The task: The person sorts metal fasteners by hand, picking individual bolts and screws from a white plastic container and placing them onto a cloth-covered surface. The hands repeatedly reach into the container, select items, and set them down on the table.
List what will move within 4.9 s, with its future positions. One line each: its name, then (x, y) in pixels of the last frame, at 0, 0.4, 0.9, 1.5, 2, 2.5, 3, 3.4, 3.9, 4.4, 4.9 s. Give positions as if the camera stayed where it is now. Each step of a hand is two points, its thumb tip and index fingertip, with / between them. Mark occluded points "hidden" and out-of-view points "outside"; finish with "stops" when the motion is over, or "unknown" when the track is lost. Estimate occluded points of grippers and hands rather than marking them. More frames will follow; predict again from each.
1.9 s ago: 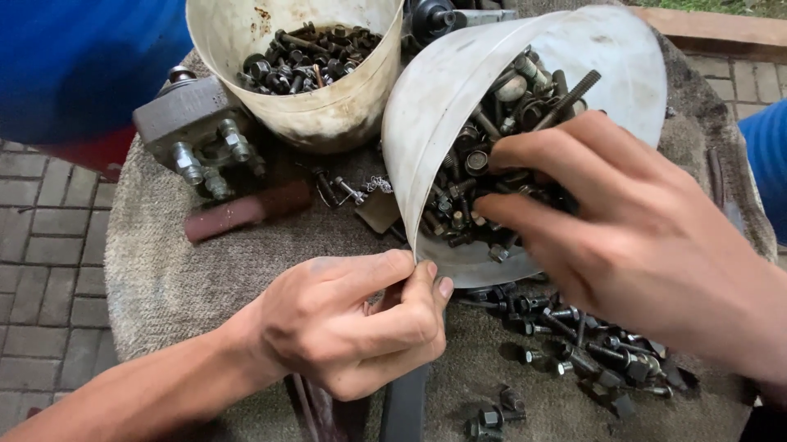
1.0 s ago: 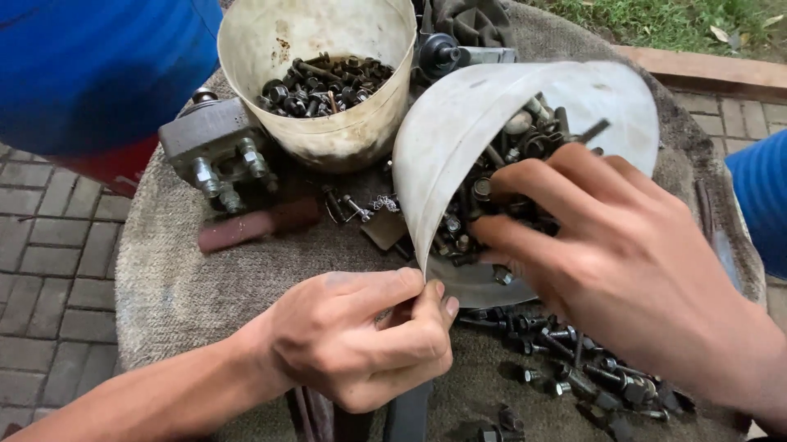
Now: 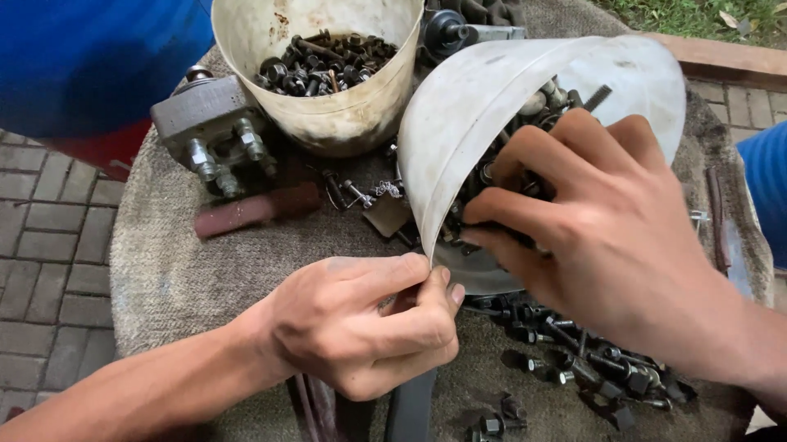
left hand: (466, 296)/(428, 313) (470, 299)/(427, 315) (467, 295)/(425, 315) (465, 291)/(432, 305) (461, 296)/(425, 313) (455, 285)/(427, 296) (456, 289)/(430, 300) (459, 284)/(429, 298) (462, 284)/(431, 302) (460, 289)/(439, 298) (458, 291)/(438, 299)
right hand: (467, 230)/(479, 215) (486, 203)/(495, 203) (488, 203)/(492, 201) (488, 215)/(474, 197) (456, 241)/(448, 220) (441, 233)/(449, 212) (458, 251)/(450, 211) (468, 241)/(456, 242) (484, 235)/(473, 235) (476, 219)/(462, 214) (457, 265)/(443, 237)

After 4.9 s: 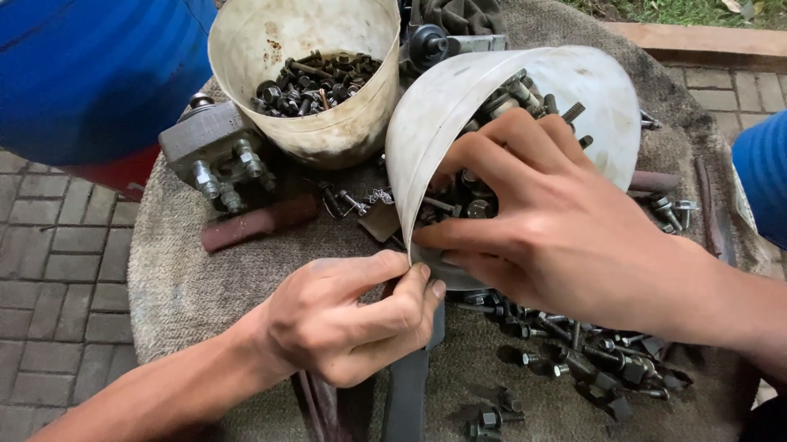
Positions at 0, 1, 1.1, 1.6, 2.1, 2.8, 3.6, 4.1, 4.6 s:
small brass-colored bolt: hidden (472, 206) (488, 211) hidden hidden hidden hidden hidden hidden
flat gray metal piece: hidden (525, 233) (525, 233) hidden hidden hidden hidden hidden (514, 176)
left hand: (441, 288)/(424, 297) (441, 279)/(416, 297) (442, 277)/(416, 299) (445, 279)/(420, 294) (440, 288)/(421, 294) (439, 278)/(420, 291) (438, 280)/(424, 286) (440, 273)/(427, 279) (437, 273)/(423, 285)
right hand: (443, 264)/(427, 238) (482, 184)/(453, 186) (488, 173)/(467, 191) (476, 237)/(452, 230) (460, 252)/(459, 240) (460, 225)/(442, 218) (531, 277)/(525, 285) (501, 175)/(485, 146) (487, 209)/(509, 207)

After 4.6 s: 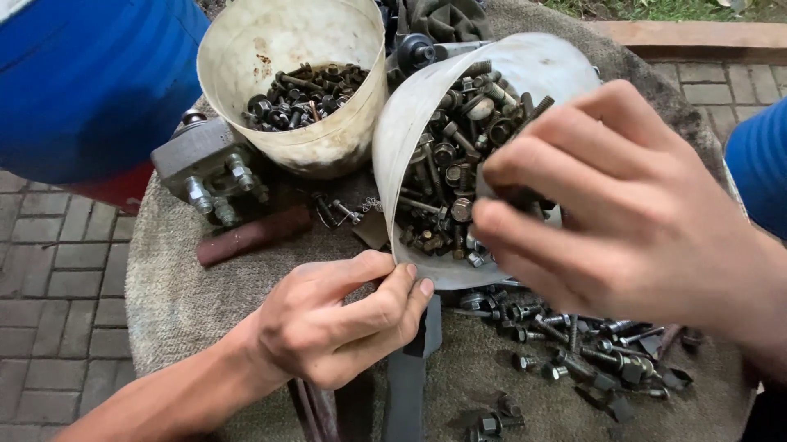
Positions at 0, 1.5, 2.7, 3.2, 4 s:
right hand: (472, 217)/(494, 214) (427, 241)/(454, 166) (471, 242)/(414, 212) (467, 234)/(420, 205) (470, 223)/(434, 192)

